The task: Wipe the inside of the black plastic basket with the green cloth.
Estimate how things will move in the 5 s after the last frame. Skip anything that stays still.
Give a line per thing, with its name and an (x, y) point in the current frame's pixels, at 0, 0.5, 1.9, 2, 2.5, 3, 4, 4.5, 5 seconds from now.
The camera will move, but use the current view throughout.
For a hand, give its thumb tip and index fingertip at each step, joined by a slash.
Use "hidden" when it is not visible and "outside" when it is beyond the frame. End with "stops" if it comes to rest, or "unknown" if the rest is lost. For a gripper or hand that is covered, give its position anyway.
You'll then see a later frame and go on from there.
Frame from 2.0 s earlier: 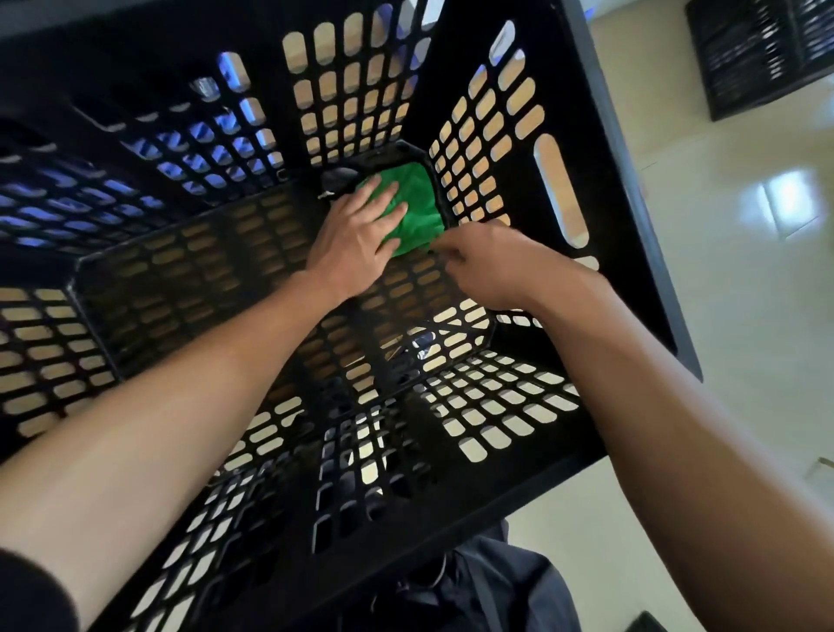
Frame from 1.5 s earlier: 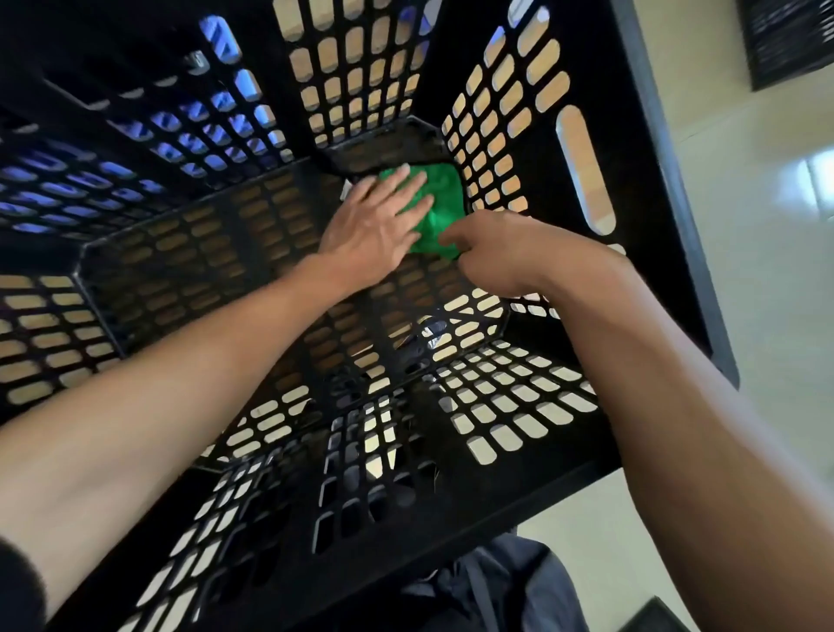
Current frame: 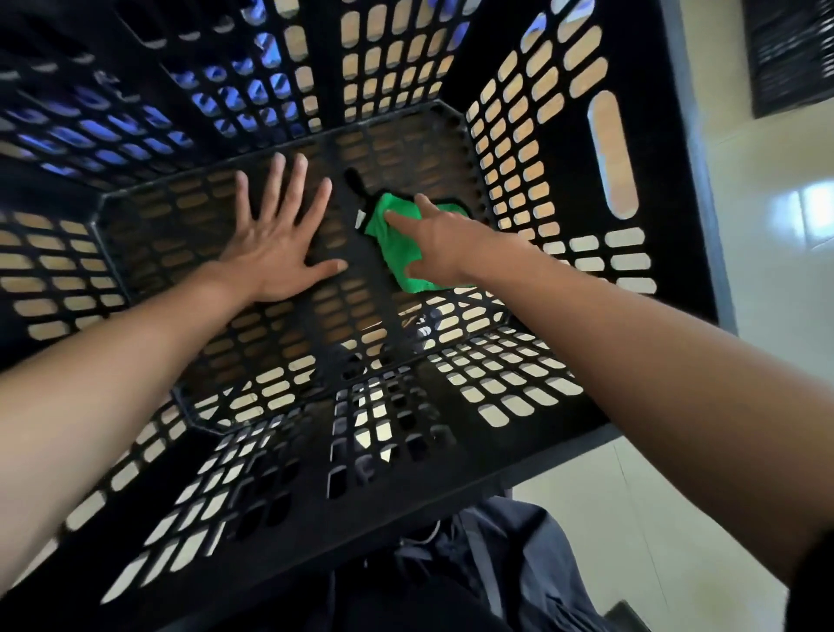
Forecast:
green cloth: (412, 241) (399, 150) (394, 187) (383, 154) (417, 350) (423, 165) (418, 308) (437, 296) (463, 304)
left hand: (346, 262)/(322, 178) (357, 280)/(320, 171) (358, 286)/(323, 175) (359, 285)/(322, 173) (358, 283)/(322, 174) (358, 284)/(322, 175) (355, 283)/(327, 174) (433, 330)/(456, 303) (446, 317)/(470, 302)
right hand: (416, 266)/(388, 209) (419, 181)/(409, 129) (395, 182)/(383, 142) (391, 169)/(376, 127) (406, 355)/(386, 337) (422, 165)/(420, 125) (418, 274)/(442, 266) (501, 269)/(491, 254) (523, 277)/(494, 271)

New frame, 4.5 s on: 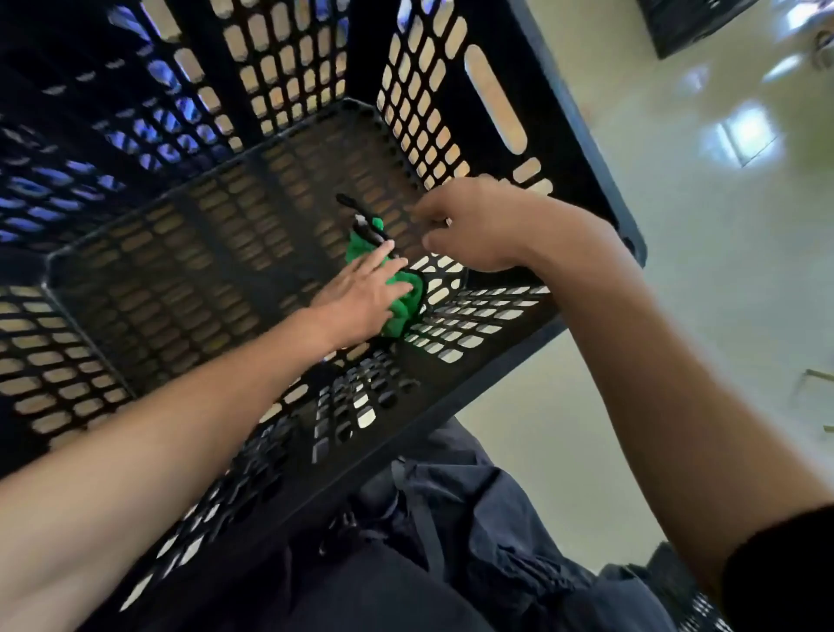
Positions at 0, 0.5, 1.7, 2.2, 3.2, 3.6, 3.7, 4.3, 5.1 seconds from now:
green cloth: (390, 279) (416, 281) (280, 359) (226, 428) (124, 232) outside outside outside outside
left hand: (393, 311)/(409, 282) (402, 296)/(422, 278) (166, 389)/(180, 338) (151, 393)/(183, 339) (19, 258)/(16, 233) outside outside outside outside
right hand: (423, 228)/(416, 219) (449, 233)/(424, 236) (302, 357)/(260, 341) (255, 422)/(206, 439) (164, 242)/(114, 204) (24, 244)/outside (60, 234)/outside outside (10, 65)/outside

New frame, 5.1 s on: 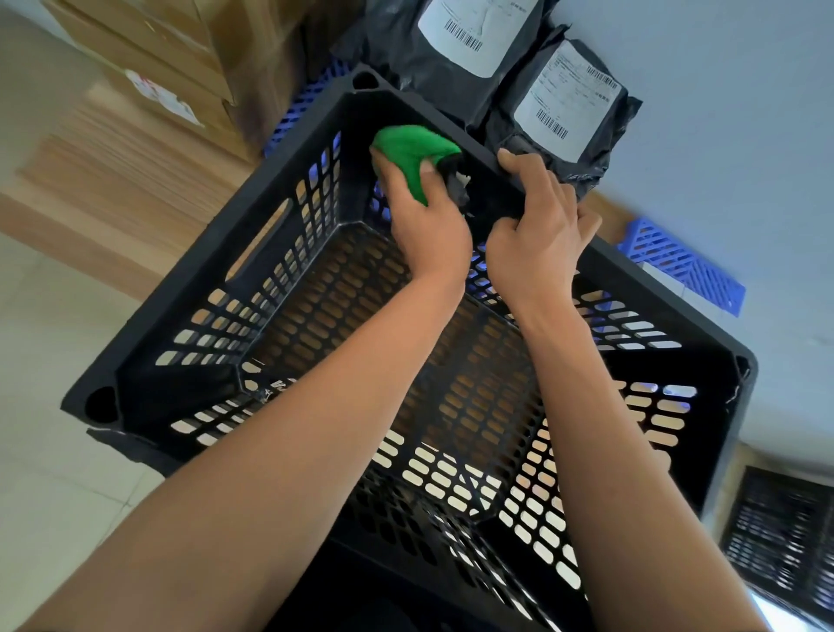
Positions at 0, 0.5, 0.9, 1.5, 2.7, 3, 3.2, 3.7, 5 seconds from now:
green cloth: (418, 159) (380, 207) (380, 219) (418, 205) (468, 238) (454, 231) (449, 224) (478, 234) (497, 281)
left hand: (422, 167)/(381, 147) (368, 201)/(357, 201) (367, 220)/(372, 217) (403, 206)/(401, 210) (464, 241)/(479, 229) (461, 223)/(464, 230) (458, 217)/(456, 230) (437, 220)/(460, 213) (448, 182)/(545, 173)
right hand: (519, 241)/(507, 160) (515, 240)/(505, 158) (511, 239)/(503, 161) (517, 249)/(504, 162) (470, 284)/(491, 237) (457, 271)/(490, 262) (454, 266)/(437, 289) (475, 234)/(494, 257) (468, 276)/(514, 289)

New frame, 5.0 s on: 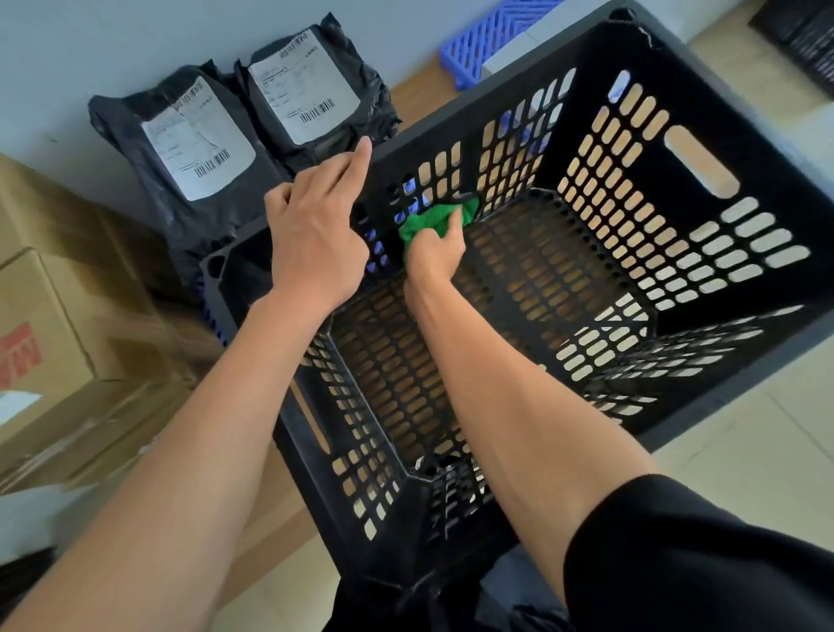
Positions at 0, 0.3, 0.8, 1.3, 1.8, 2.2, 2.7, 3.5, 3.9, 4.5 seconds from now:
green cloth: (437, 220) (433, 168) (449, 234) (497, 147) (538, 107) (515, 183) (536, 131) (504, 206) (556, 175) (613, 140)
left hand: (330, 233)/(357, 142) (329, 231)/(356, 141) (328, 237)/(358, 142) (332, 223)/(359, 140) (458, 137)/(484, 74) (444, 141)/(479, 78) (453, 145)/(482, 84) (461, 168)/(486, 83) (485, 168)/(513, 127) (615, 151)/(589, 102)
right hand: (421, 245)/(451, 207) (409, 214)/(456, 158) (437, 239)/(469, 225) (499, 177)/(511, 126) (521, 138)/(538, 102) (494, 201)/(510, 186) (524, 144)/(547, 125) (510, 217)/(517, 183) (557, 191)/(589, 117) (632, 178)/(626, 95)

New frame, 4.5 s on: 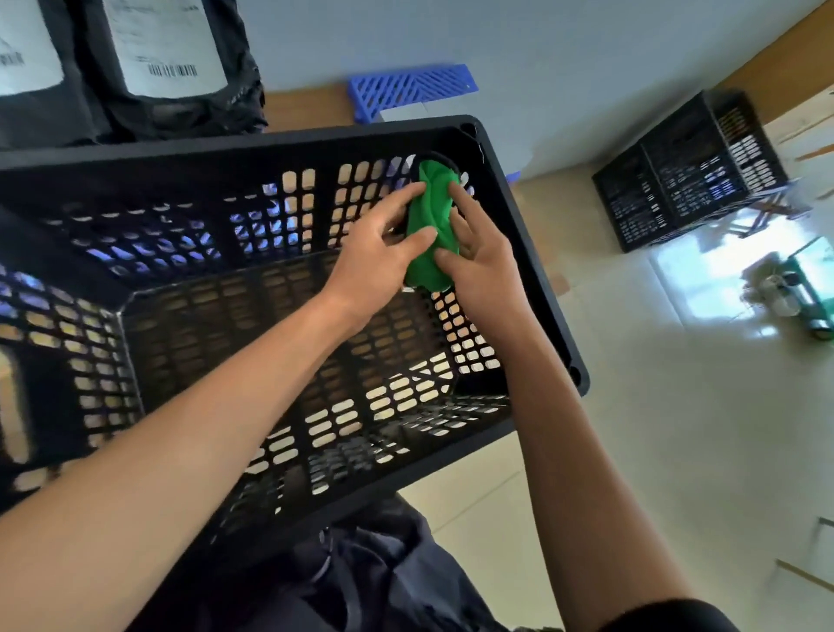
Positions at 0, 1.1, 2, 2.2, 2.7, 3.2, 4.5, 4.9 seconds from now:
green cloth: (433, 223) (455, 214) (422, 263) (424, 257) (456, 268) (447, 274) (510, 350) (507, 348)
left hand: (429, 233)/(422, 184) (456, 246)/(448, 198) (422, 274)/(410, 245) (422, 272)/(407, 237) (456, 285)/(444, 240) (446, 286)/(426, 246) (495, 334)/(509, 332) (504, 331)/(513, 322)
right hand: (440, 260)/(451, 192) (520, 228)/(508, 185) (518, 232)/(507, 190) (523, 232)/(509, 191) (522, 230)/(508, 189) (521, 230)/(509, 187) (519, 228)/(507, 188) (521, 228)/(514, 191)

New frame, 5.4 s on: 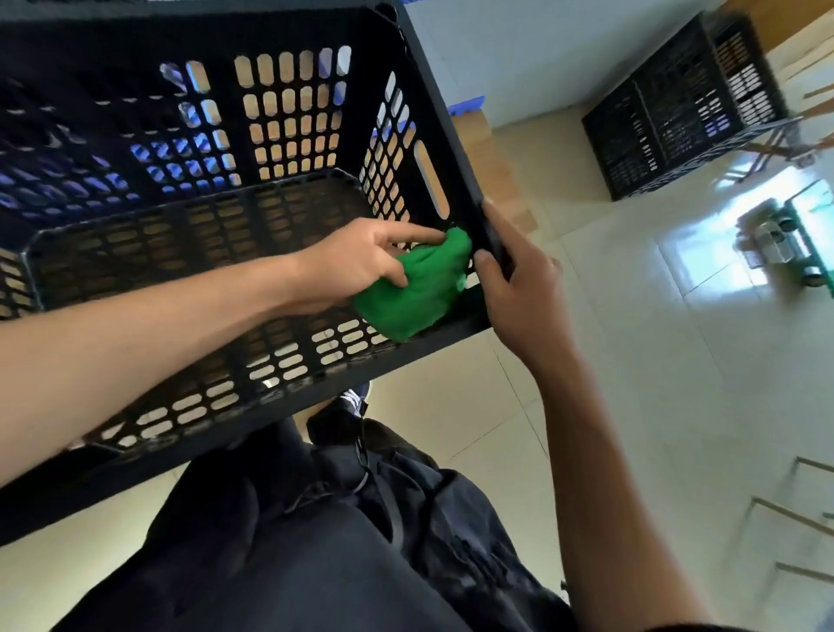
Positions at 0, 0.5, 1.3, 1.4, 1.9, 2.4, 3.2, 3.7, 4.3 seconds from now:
green cloth: (417, 287) (426, 321) (415, 322) (418, 318) (351, 346) (300, 363) (271, 375) (239, 371) (232, 390)
left hand: (396, 284)/(440, 239) (413, 329)/(440, 302) (404, 317)/(435, 302) (409, 314)/(442, 297) (349, 343)/(386, 325) (313, 358)/(346, 342) (260, 379)/(270, 354) (200, 349)/(213, 340) (130, 376)/(183, 344)
right hand: (485, 253)/(490, 198) (501, 275)/(502, 225) (503, 275)/(505, 226) (500, 274)/(503, 225) (501, 269)/(503, 224) (444, 284)/(445, 247) (304, 363)/(286, 341) (264, 360)/(242, 344) (254, 380)/(209, 375)

